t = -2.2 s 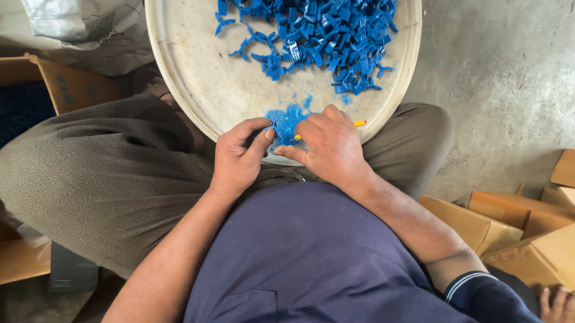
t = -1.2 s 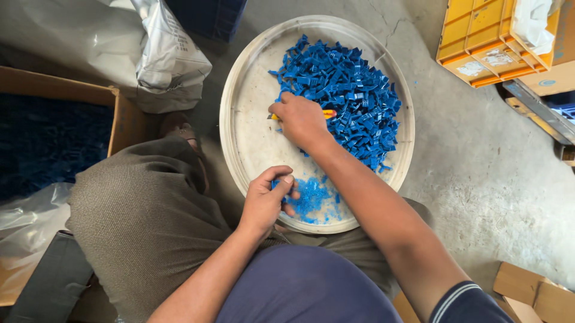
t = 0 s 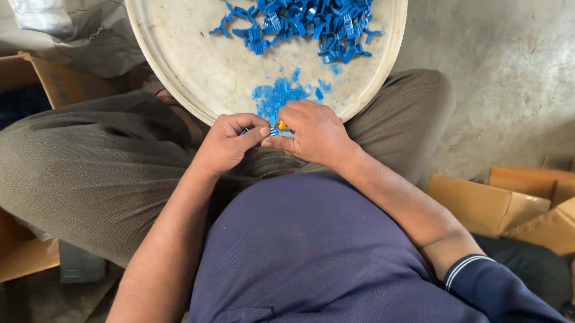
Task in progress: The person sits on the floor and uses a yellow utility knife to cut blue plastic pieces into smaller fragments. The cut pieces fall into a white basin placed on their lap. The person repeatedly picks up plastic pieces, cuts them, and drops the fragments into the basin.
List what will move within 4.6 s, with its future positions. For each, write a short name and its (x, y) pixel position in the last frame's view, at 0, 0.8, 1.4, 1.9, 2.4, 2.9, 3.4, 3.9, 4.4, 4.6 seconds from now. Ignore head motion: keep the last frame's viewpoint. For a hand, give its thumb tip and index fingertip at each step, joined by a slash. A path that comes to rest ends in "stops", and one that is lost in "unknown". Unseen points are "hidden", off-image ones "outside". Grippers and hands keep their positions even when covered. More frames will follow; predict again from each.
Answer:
yellow utility knife: (283, 126) (283, 125) (281, 124) (281, 122) (282, 119) (284, 129) (284, 128) (294, 107) (280, 116) (278, 117)
blue plastic clip: (273, 132) (275, 131) (274, 130) (273, 128) (271, 129) (273, 130) (270, 126) (261, 116) (260, 121) (265, 120)
left hand: (266, 129)/(270, 133) (268, 129)/(274, 134) (267, 128)/(275, 132) (266, 127)/(275, 130) (266, 128)/(274, 132) (267, 128)/(275, 133) (263, 123)/(271, 127) (255, 117)/(262, 109) (259, 118)/(262, 113) (262, 120)/(263, 114)
right hand: (264, 145)/(290, 127) (260, 143)/(291, 131) (259, 145)/(288, 129) (259, 142)/(285, 128) (258, 144)/(285, 128) (259, 145)/(291, 133) (259, 135)/(286, 129) (274, 114)/(279, 111) (260, 142)/(278, 114) (257, 142)/(281, 119)

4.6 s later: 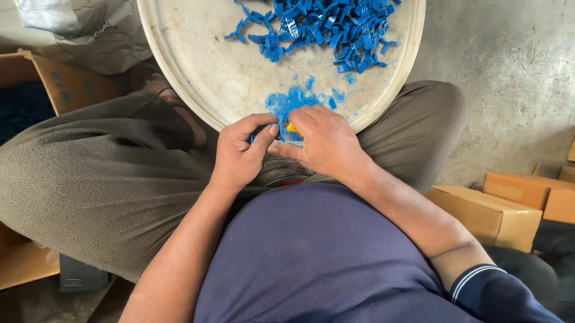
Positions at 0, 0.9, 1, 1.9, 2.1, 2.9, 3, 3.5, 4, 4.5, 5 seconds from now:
yellow utility knife: (292, 127) (298, 130) (326, 121) (330, 122) (330, 125) (302, 128) (297, 132) (297, 137) (298, 141) (304, 110) (255, 38)
blue plastic clip: (279, 131) (273, 129) (276, 127) (278, 127) (273, 126) (285, 132) (287, 138) (289, 143) (290, 142) (245, 143) (248, 136)
blue plastic clip: (235, 33) (235, 33) (235, 33) (235, 33) (235, 33) (235, 33) (235, 33) (235, 33) (235, 33) (235, 33) (253, 85)
left hand: (274, 130)/(276, 123) (272, 125)/(273, 120) (273, 126)/(273, 121) (274, 127)/(274, 121) (271, 124)/(272, 119) (277, 135)/(284, 133) (278, 138)/(286, 137) (282, 141)/(288, 146) (280, 139)/(288, 146) (240, 118)/(244, 116) (262, 126)/(257, 122)
right hand: (270, 152)/(294, 129) (274, 150)/(297, 131) (277, 147)/(294, 120) (280, 145)/(302, 135) (281, 149)/(303, 132) (280, 149)/(288, 125) (277, 156)/(291, 132) (273, 162)/(302, 139) (274, 159)/(303, 142) (281, 115)/(288, 108) (228, 49)/(222, 43)

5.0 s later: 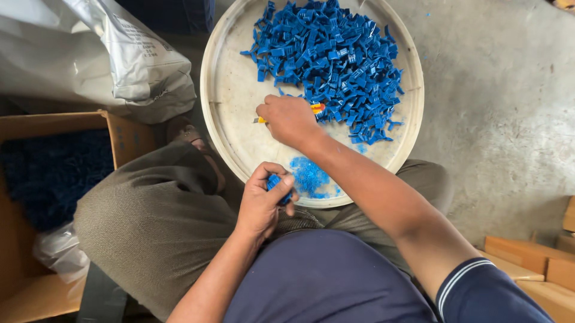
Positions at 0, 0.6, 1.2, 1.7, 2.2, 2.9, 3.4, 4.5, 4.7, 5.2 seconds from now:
yellow utility knife: (289, 114) (344, 193) (343, 192) (335, 188) (328, 195) (328, 194) (337, 184) (325, 181) (324, 183) (327, 185)
blue plastic clip: (278, 147) (287, 190) (306, 196) (315, 195) (324, 195) (319, 195) (316, 180) (311, 179) (312, 179) (306, 180)
left hand: (289, 179)/(285, 175) (308, 175)/(312, 178) (324, 192)/(326, 199) (321, 194)/(324, 200) (312, 197)/(317, 204) (315, 196)/(317, 205) (306, 181)/(313, 179) (310, 182)/(310, 177) (309, 182)/(311, 177) (307, 178)/(307, 171)
right hand: (268, 120)/(265, 116) (328, 201)/(330, 179) (327, 208)/(347, 194) (318, 210)/(336, 193) (306, 210)/(331, 198) (309, 211)/(333, 198) (319, 188)/(324, 182) (305, 199)/(325, 182) stops

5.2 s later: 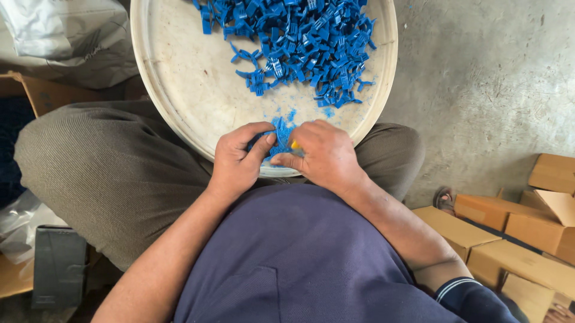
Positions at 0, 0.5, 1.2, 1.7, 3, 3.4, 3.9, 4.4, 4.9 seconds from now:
yellow utility knife: (296, 144) (328, 131) (325, 133) (329, 133) (297, 149) (299, 153) (305, 131) (292, 90) (313, 131)
blue plastic clip: (277, 140) (281, 134) (281, 134) (275, 133) (290, 155) (290, 154) (249, 133) (248, 145) hidden
blue plastic clip: (255, 83) (255, 83) (255, 83) (255, 83) (255, 83) (255, 83) (255, 83) (253, 86) (285, 136)
left hand: (273, 137)/(274, 130) (275, 138)/(276, 131) (275, 137)/(276, 130) (271, 137)/(274, 128) (283, 154)/(288, 156) (283, 153)/(287, 158) (267, 134)/(258, 133) (250, 127)/(253, 128) (280, 138)/(279, 129)
right hand: (272, 160)/(294, 143) (279, 153)/(295, 130) (279, 155)/(299, 144) (277, 154)/(299, 137) (276, 169)/(300, 151) (276, 169)/(302, 154) (283, 137)/(293, 134) (261, 88)/(263, 80) (293, 133)/(298, 131)

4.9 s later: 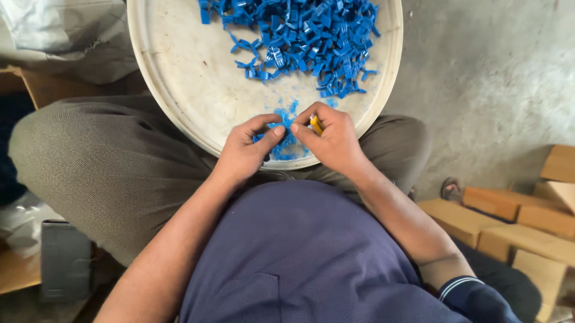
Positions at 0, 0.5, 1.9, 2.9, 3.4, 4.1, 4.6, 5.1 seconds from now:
yellow utility knife: (315, 125) (305, 131) (302, 144) (312, 129) (295, 144) (303, 143) stops
blue plastic clip: (287, 130) (294, 141) (290, 142) (285, 133) (281, 140) (295, 148) stops
left hand: (282, 131)/(282, 123) (284, 140)/(291, 140) (284, 139)/(291, 139) (280, 135)/(278, 128) (280, 130)/(285, 131) (287, 148)/(291, 152) stops
right hand: (295, 127)/(300, 125) (285, 153)/(304, 136) (277, 148)/(306, 144) (296, 131)/(297, 132) (278, 154)/(288, 149) (284, 162)/(310, 143) (286, 164)/(309, 145) (284, 166)/(309, 149)

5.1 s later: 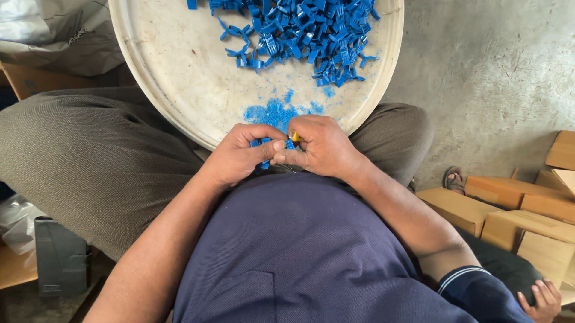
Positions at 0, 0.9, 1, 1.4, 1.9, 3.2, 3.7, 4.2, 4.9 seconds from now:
yellow utility knife: (295, 136) (295, 137) (294, 135) (294, 140) (298, 141) (290, 131) (320, 138) (323, 123) (327, 126)
blue plastic clip: (289, 144) (290, 144) (289, 144) (289, 143) (286, 138) (281, 132) (280, 132) (279, 126) (272, 124)
left hand: (282, 145)/(286, 150) (281, 145)/(286, 150) (281, 144)/(285, 148) (281, 144)/(285, 149) (277, 138)/(283, 143) (274, 130)/(277, 123) (274, 128)/(275, 122) (273, 127)/(273, 119) (269, 125)/(269, 116)
right hand: (274, 162)/(301, 143) (272, 160)/(298, 142) (273, 160)/(297, 141) (273, 160)/(303, 145) (272, 146)/(301, 143) (267, 150)/(297, 136) (268, 153)/(297, 143) (274, 146)/(293, 124) (273, 145)/(298, 137)

